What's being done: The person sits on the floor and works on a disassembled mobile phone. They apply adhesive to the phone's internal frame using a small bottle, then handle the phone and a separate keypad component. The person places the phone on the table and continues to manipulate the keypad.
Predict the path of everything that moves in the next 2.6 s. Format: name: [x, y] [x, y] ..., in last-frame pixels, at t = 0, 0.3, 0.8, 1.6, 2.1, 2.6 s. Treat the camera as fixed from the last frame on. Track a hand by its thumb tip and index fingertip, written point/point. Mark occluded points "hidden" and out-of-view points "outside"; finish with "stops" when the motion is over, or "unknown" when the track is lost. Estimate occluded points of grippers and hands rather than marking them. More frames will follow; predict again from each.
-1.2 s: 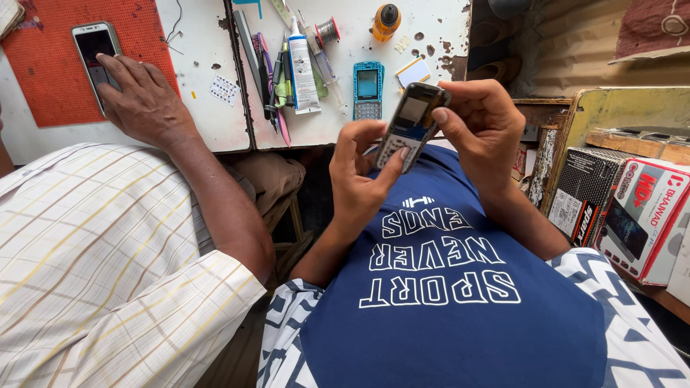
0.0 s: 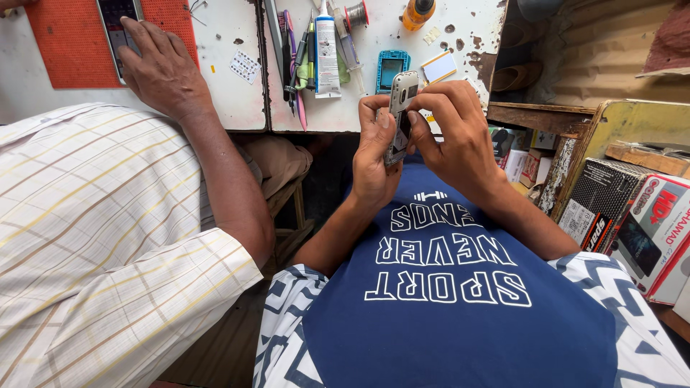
black phone battery: [402, 131] [403, 138] [480, 104] [435, 135] [407, 131] [398, 126]
left hand: [383, 114]/[392, 103] [385, 114]/[394, 105] [358, 105]/[385, 90] [370, 102]/[397, 89] [381, 107]/[401, 94] [375, 104]/[388, 93]
right hand: [411, 117]/[415, 107] [415, 113]/[422, 108] [492, 101]/[493, 79] [443, 136]/[469, 118] [410, 128]/[422, 111] [405, 134]/[407, 110]

